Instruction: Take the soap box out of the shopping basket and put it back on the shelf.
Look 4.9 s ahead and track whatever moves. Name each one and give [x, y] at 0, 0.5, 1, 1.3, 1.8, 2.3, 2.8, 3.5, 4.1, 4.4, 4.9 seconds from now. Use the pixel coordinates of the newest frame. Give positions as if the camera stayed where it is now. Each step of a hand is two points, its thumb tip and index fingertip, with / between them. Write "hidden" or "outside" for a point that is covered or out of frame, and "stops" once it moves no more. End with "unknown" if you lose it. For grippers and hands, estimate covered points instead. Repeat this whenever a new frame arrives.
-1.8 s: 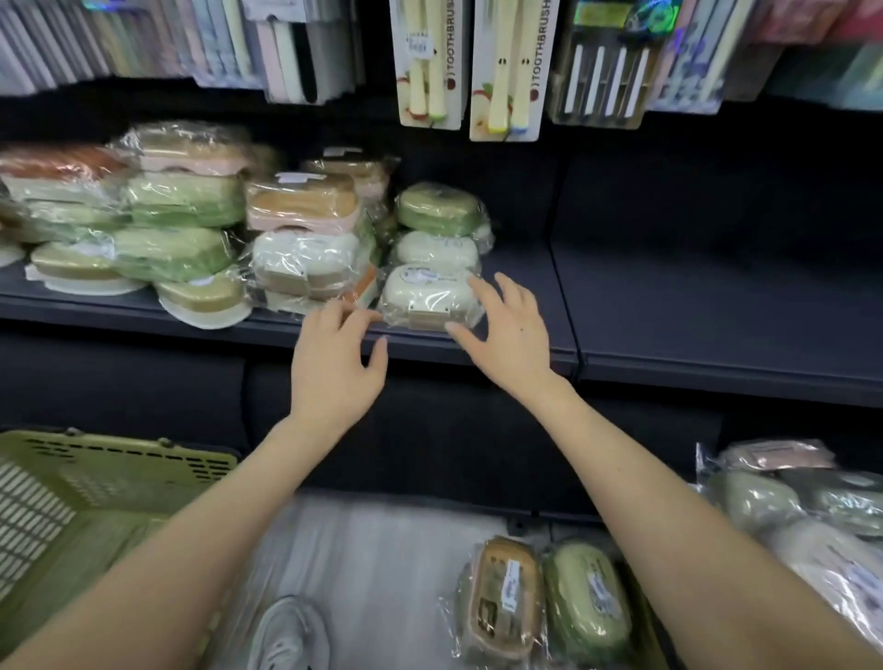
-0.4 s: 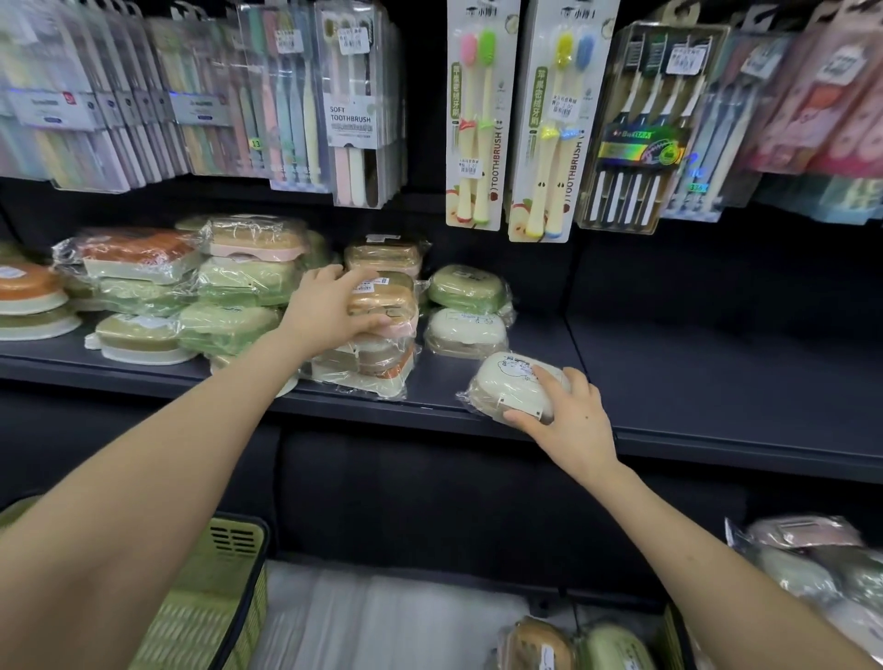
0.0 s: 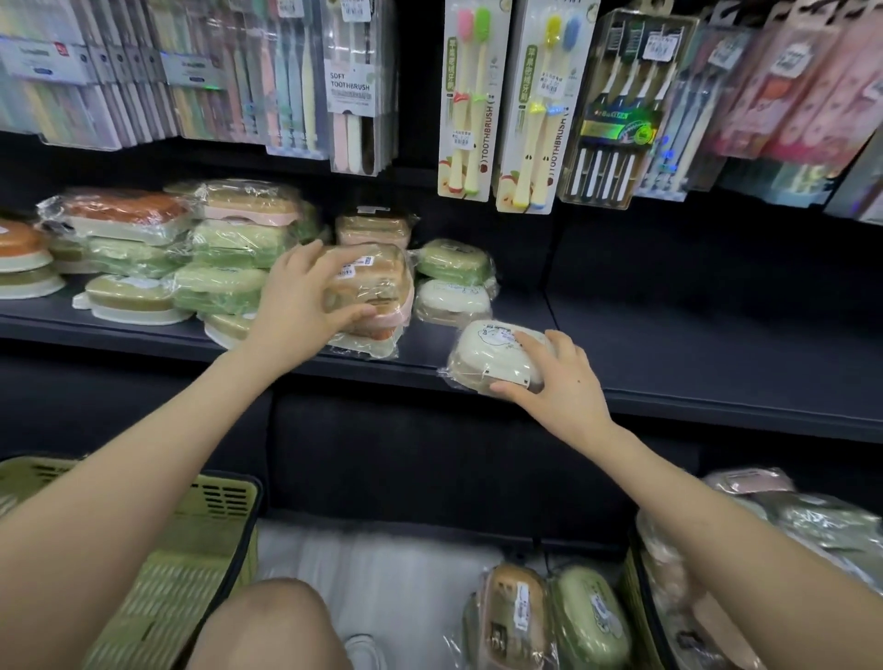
white wrapped soap box: [497, 356] [455, 387] [321, 458] [224, 494] [108, 554] [86, 591] [84, 625] outside outside hidden hidden
brown and pink soap box: [370, 280] [322, 334] [138, 438] [38, 496] outside outside outside outside [36, 628] [10, 665] outside
left hand: [372, 307]/[361, 253] [324, 362]/[306, 298] [143, 468]/[106, 408] [47, 518]/[4, 460] outside outside outside outside outside outside outside
right hand: [492, 379]/[517, 329] [452, 410]/[470, 345] [327, 482]/[339, 411] [237, 521]/[246, 448] [115, 588]/[137, 523] [92, 623]/[114, 567] [121, 643]/[112, 589] [33, 550]/[44, 551] [20, 616]/[56, 589] [1, 656]/[37, 631] [45, 607]/[82, 574]

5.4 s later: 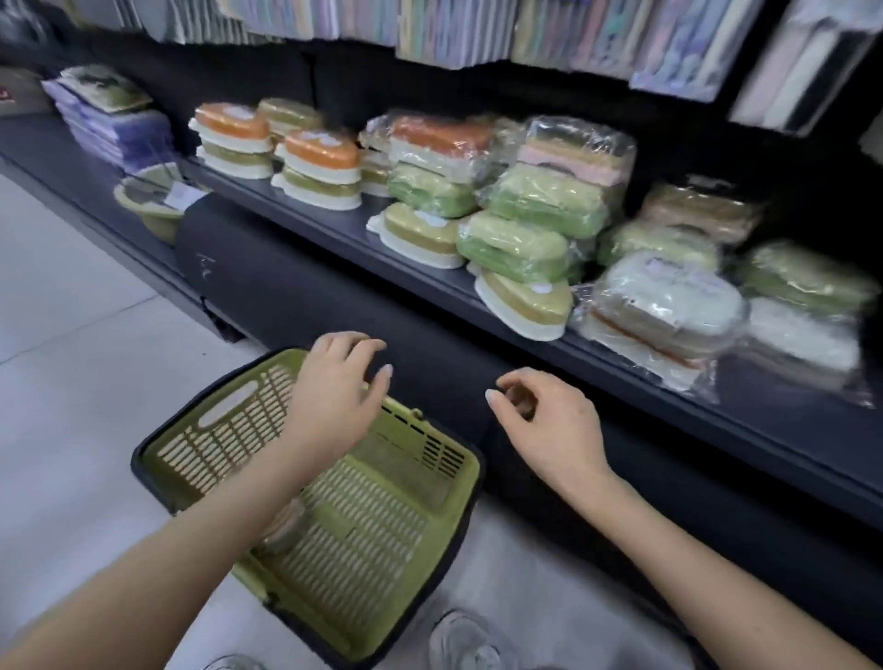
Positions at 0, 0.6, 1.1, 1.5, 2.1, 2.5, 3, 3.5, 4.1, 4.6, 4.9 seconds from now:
white wrapped soap box: [668, 300] [670, 306] [710, 331] [802, 363] [869, 377] [727, 353] [402, 402] [344, 451] [333, 454] [323, 469] [316, 478]
orange soap box: [646, 351] [646, 351] [646, 351] [717, 371] [745, 408] [586, 397] [243, 425] [217, 425] [227, 430] [265, 443] [308, 430]
left hand: [388, 363]/[375, 351] [688, 333]/[685, 251] [724, 354]/[711, 266] [732, 394]/[696, 298] [755, 445]/[729, 335] [592, 451]/[580, 335] [244, 473]/[213, 399] [211, 454]/[191, 407] [229, 456]/[211, 409] [256, 464]/[247, 413] [205, 430]/[170, 411]
right hand: [487, 390]/[492, 386] [673, 359]/[754, 275] [740, 377]/[790, 300] [841, 414]/outside outside [790, 422]/[820, 340] [397, 437]/[430, 380] [318, 465]/[352, 431] [309, 456]/[332, 430] [277, 470]/[274, 408] [304, 456]/[327, 410]

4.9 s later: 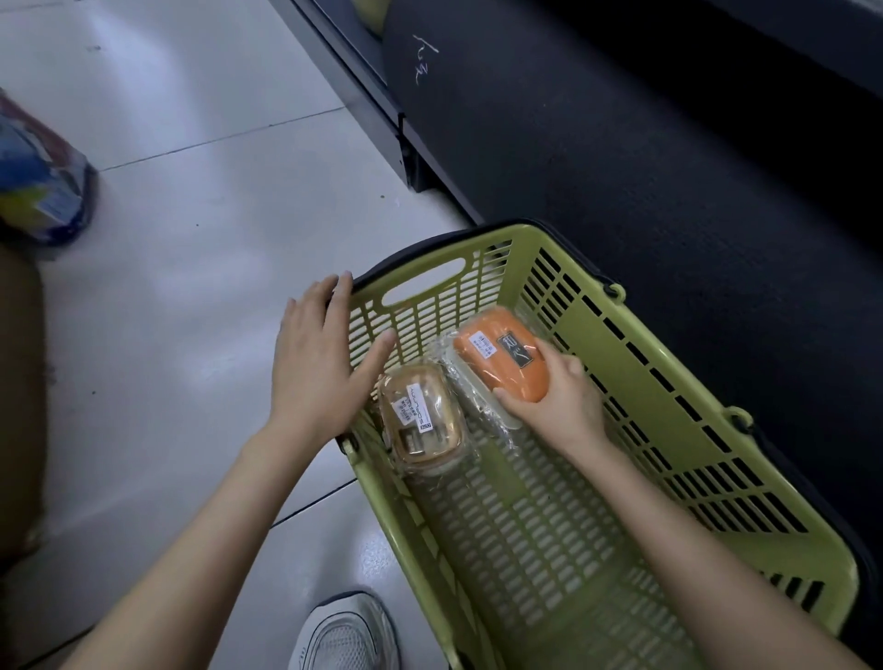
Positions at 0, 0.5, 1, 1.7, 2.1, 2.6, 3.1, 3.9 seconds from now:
orange soap box: [502, 356] [484, 366] [514, 380] stops
left hand: [390, 326]/[345, 275] [381, 336]/[344, 279] [452, 305]/[423, 257] unknown
right hand: [492, 393]/[534, 336] [482, 386]/[524, 346] [694, 447]/[694, 414] unknown

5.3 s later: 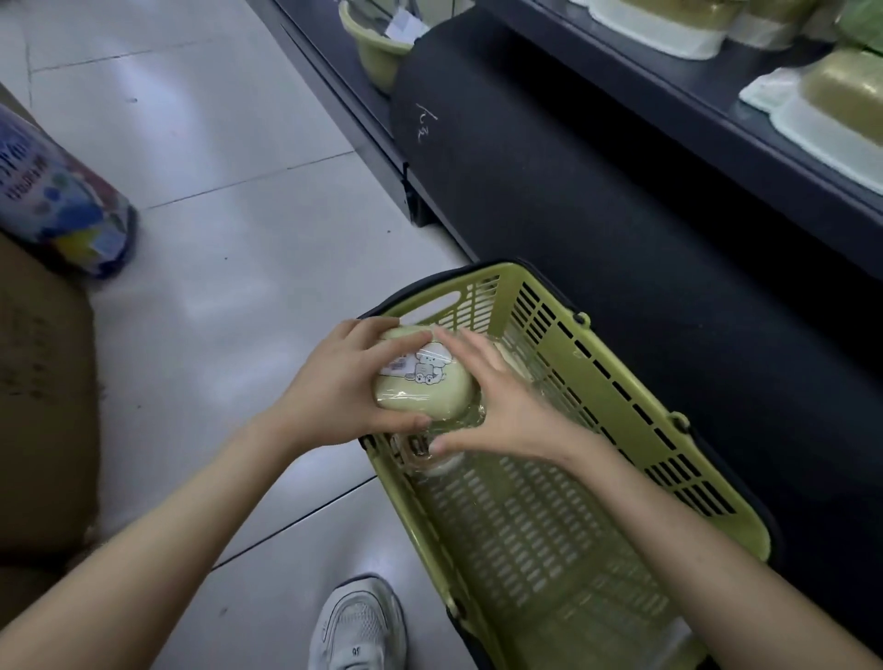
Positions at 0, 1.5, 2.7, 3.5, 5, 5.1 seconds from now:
green wrapped soap box: [425, 376] [424, 429] stops
green wrapped soap box: outside outside outside hidden [401, 349] [401, 354]
white wrapped soap box: hidden hidden outside outside [499, 345] [492, 344]
left hand: [428, 418]/[425, 336] [545, 368]/[507, 363] outside unknown
right hand: [424, 441]/[431, 325] [666, 432]/[669, 436] outside outside [482, 373]/[519, 328] [473, 373]/[509, 328]

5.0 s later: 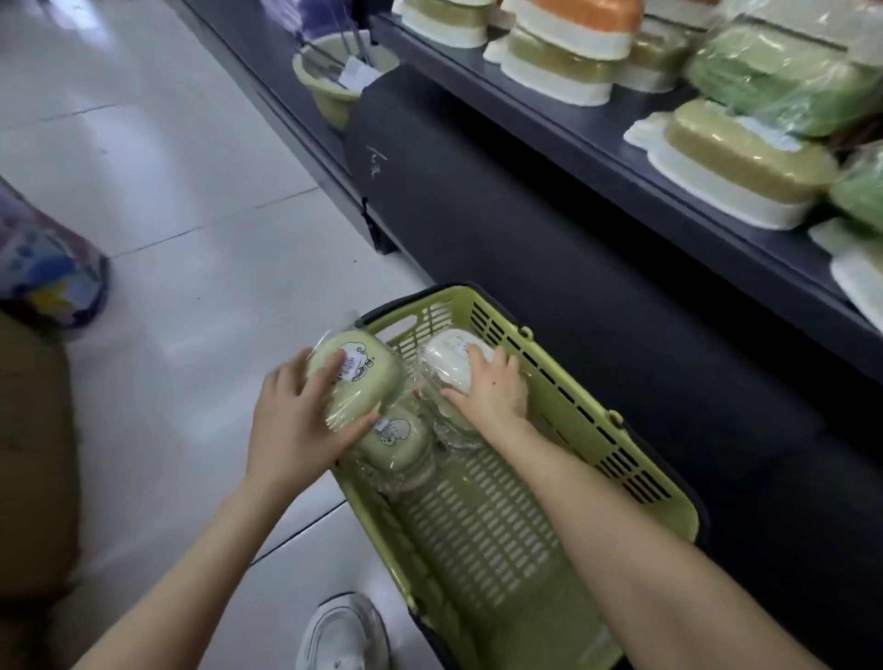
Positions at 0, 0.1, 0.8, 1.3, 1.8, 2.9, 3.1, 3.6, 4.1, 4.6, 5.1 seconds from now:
green wrapped soap box: [355, 374] [355, 379] [393, 405] [374, 408] [394, 421] stops
brown and pink soap box: outside outside outside outside outside outside outside outside outside [590, 456] [517, 470]
green wrapped soap box: outside outside outside outside outside outside outside outside [841, 408] [416, 463] [404, 433]
left hand: [374, 414]/[343, 361] [375, 419]/[346, 364] [373, 418]/[348, 363] [319, 410]/[286, 390] [355, 387]/[319, 371] outside outside outside outside/[703, 254] [429, 499]/[362, 400] [421, 470]/[368, 380]
right hand: [439, 389]/[471, 345] [431, 390]/[464, 345] [401, 446]/[421, 369] [383, 426]/[402, 384] [473, 408]/[482, 374] outside outside outside outside [602, 487]/[642, 446] [510, 493]/[542, 466]

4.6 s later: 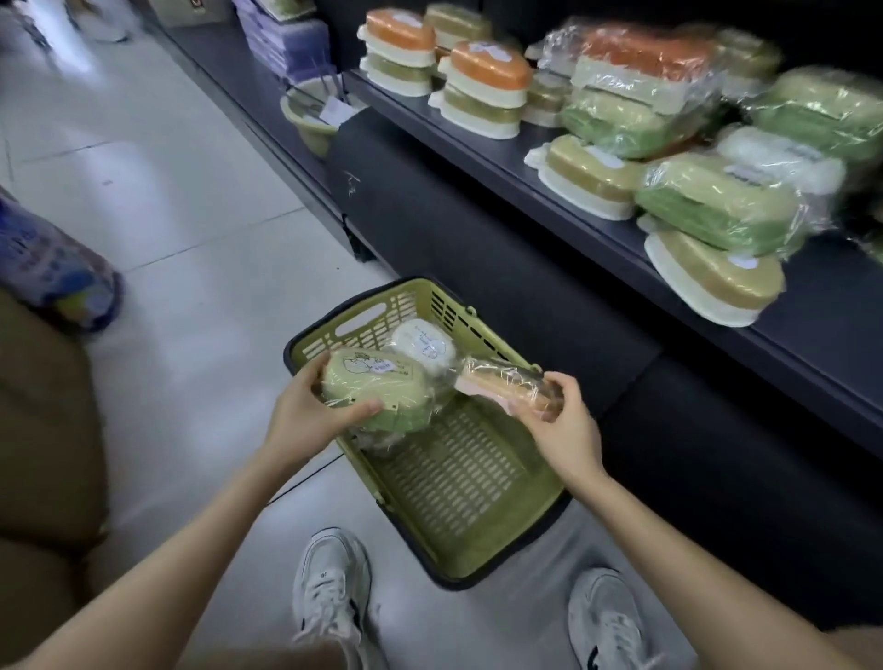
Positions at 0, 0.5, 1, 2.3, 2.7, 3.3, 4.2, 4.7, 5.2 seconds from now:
brown and pink soap box: [508, 388] [472, 426] [469, 437] hidden hidden hidden hidden hidden hidden
green wrapped soap box: [377, 387] [374, 382] [378, 385] [472, 420] [472, 418] [485, 430] stops
green wrapped soap box: [720, 202] [720, 202] [720, 202] [720, 202] [720, 202] [720, 202] outside outside [663, 292]
olive soap box with white base: [715, 276] [715, 276] [715, 276] [715, 276] [715, 276] [715, 276] [718, 260] [682, 279] [471, 304]
left hand: [384, 406]/[339, 348] [384, 403]/[346, 346] [388, 404]/[352, 354] [393, 382]/[380, 355] [395, 379]/[383, 347] [628, 259]/[620, 228] [772, 319]/[756, 241] [777, 285]/[696, 226] [511, 323]/[477, 266]
right hand: [507, 400]/[539, 374] [463, 438]/[490, 418] [468, 454]/[490, 424] [457, 446]/[486, 410] [482, 420]/[502, 399] [732, 254]/[819, 206] outside outside [677, 344]/[726, 286]

